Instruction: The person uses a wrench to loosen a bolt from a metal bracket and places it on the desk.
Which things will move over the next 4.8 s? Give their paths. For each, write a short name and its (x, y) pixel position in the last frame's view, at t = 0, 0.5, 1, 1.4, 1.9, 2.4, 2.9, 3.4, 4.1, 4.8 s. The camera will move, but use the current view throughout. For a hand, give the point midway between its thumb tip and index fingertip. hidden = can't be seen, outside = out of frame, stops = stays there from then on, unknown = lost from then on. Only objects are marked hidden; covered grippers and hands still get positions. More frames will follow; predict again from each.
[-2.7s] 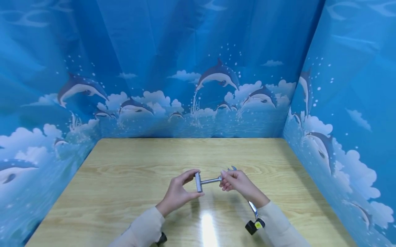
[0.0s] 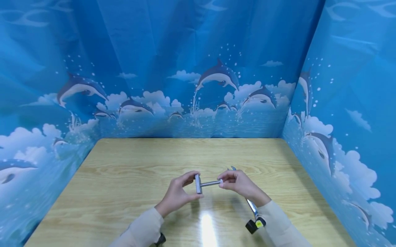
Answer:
square metal bracket: (198, 184) (199, 185) (199, 186) (198, 183) (198, 185) (197, 184) (196, 182) (197, 181) (187, 183) (193, 180)
long steel bolt: (211, 183) (211, 185) (212, 186) (211, 181) (211, 183) (210, 184) (209, 180) (210, 181) (219, 177) (214, 178)
left hand: (201, 185) (201, 186) (202, 186) (200, 184) (201, 185) (201, 185) (200, 182) (199, 182) (189, 182) (188, 181)
right hand: (218, 183) (217, 184) (218, 185) (217, 180) (219, 181) (217, 182) (216, 178) (217, 178) (224, 174) (216, 182)

